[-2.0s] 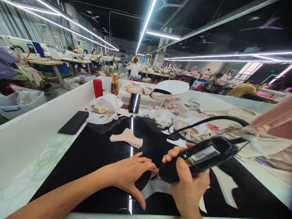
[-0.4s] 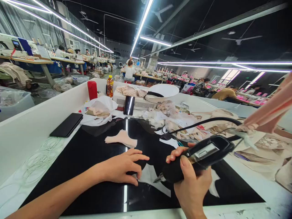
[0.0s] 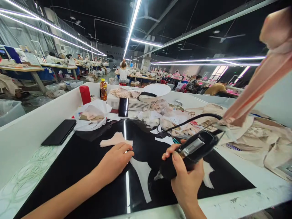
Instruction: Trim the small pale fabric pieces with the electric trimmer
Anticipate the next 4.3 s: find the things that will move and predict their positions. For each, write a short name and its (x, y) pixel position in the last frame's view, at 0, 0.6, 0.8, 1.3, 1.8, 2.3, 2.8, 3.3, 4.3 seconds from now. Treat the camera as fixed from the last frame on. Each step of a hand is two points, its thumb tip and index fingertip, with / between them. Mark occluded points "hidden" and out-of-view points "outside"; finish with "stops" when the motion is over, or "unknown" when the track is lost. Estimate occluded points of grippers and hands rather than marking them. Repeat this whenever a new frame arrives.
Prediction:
black electric trimmer: (189, 153) (183, 148) (182, 148) (185, 151) (186, 153) (183, 156) (185, 162) (187, 168) (197, 158)
pale Y-shaped fabric piece: (142, 172) (144, 174) (145, 175) (147, 176) (148, 176) (146, 177) (146, 178) (146, 179) (152, 186)
left hand: (128, 156)/(133, 158) (144, 189)/(151, 173) (147, 210)/(153, 175) (146, 210)/(156, 177) (144, 210)/(155, 178) (145, 210)/(156, 179) (145, 209)/(156, 177) (145, 211)/(155, 176) (144, 191)/(151, 189)
right hand: (172, 149)/(182, 144) (165, 146)/(175, 142) (165, 145)/(174, 141) (168, 149)/(176, 145) (170, 150)/(178, 143) (167, 155)/(175, 148) (167, 161)/(175, 151) (167, 167)/(175, 157) (178, 154)/(187, 148)

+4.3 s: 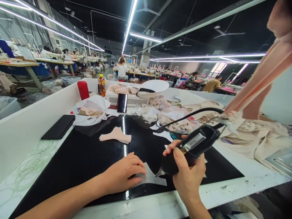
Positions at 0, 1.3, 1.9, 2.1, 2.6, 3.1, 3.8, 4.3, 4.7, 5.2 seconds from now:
black electric trimmer: (191, 148) (184, 149) (181, 152) (182, 154) (180, 159) (181, 159) (194, 151) (200, 151) (197, 151) (201, 150)
left hand: (141, 180)/(148, 179) (138, 193)/(150, 181) (138, 197)/(151, 181) (139, 198)/(151, 181) (138, 198)/(151, 180) (139, 200)/(151, 181) (147, 206)/(155, 184) (147, 205)/(157, 185) (146, 206)/(156, 184) (144, 204)/(156, 185)
right hand: (174, 145)/(182, 139) (169, 147)/(176, 142) (163, 150)/(172, 143) (164, 153)/(173, 144) (161, 159)/(170, 149) (163, 157)/(172, 147) (178, 147)/(183, 148) (184, 146)/(190, 145) (182, 145)/(186, 146) (186, 145)/(193, 143)

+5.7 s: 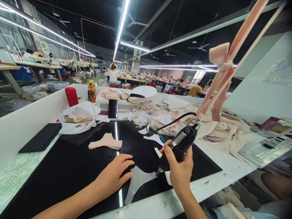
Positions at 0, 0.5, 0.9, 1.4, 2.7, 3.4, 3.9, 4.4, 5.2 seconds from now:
black electric trimmer: (178, 147) (163, 130) stops
pale Y-shaped fabric piece: (138, 179) (137, 179) (132, 174) (116, 144) (110, 141) (107, 142) stops
sheer pale fabric piece: hidden hidden hidden hidden hidden (166, 163) (167, 165) (170, 145) (167, 182)
left hand: (130, 174)/(135, 166) (132, 176)/(133, 178) (129, 168)/(128, 169) (113, 141)/(111, 138) (107, 140)/(108, 139) (157, 183)/(161, 184) (163, 184)/(163, 177) (163, 182)/(164, 179) (156, 157)/(161, 173)
right hand: (165, 144)/(172, 143) (149, 167)/(145, 161) (137, 162)/(136, 161) (121, 144)/(120, 146) (153, 173)/(149, 173) (170, 174)/(166, 176) (173, 172)/(170, 177) (175, 138)/(174, 142) (184, 176)/(175, 183)

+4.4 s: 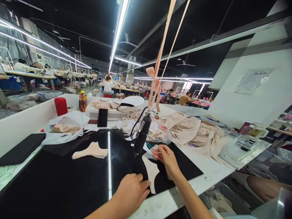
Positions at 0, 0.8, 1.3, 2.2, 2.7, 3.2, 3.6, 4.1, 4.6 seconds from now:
sheer pale fabric piece: (154, 151) (146, 188) (122, 206) (114, 207) (116, 207) (107, 199) (109, 190) (109, 189) (112, 184)
left hand: (147, 190)/(149, 188) (137, 163)/(143, 180) (123, 186)/(121, 187) (115, 182)/(109, 184) (120, 191)/(117, 193) (109, 181)/(108, 191) (107, 196)/(102, 204) (103, 192)/(94, 203) (102, 188)/(104, 191)
right hand: (158, 145)/(158, 148) (158, 178)/(153, 187) (132, 196)/(130, 192) (126, 211)/(128, 214) unknown

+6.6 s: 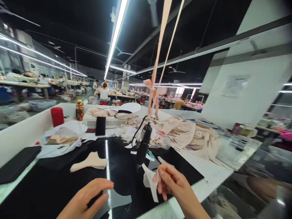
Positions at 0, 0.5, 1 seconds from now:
sheer pale fabric piece: (151, 178) (114, 210) (114, 212)
left hand: (106, 196)/(113, 189) (113, 218)/outside (115, 210)/(107, 217)

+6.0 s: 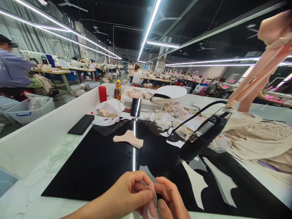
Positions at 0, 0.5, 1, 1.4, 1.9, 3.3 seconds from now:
sheer pale fabric piece: (152, 201) (149, 177) (145, 177) (145, 177) (145, 177) (147, 169)
left hand: (159, 195)/(152, 195) (145, 177)/(146, 166) (139, 176)/(137, 181) (140, 178)/(138, 182) (140, 177)/(138, 182) (151, 183)/(151, 177)

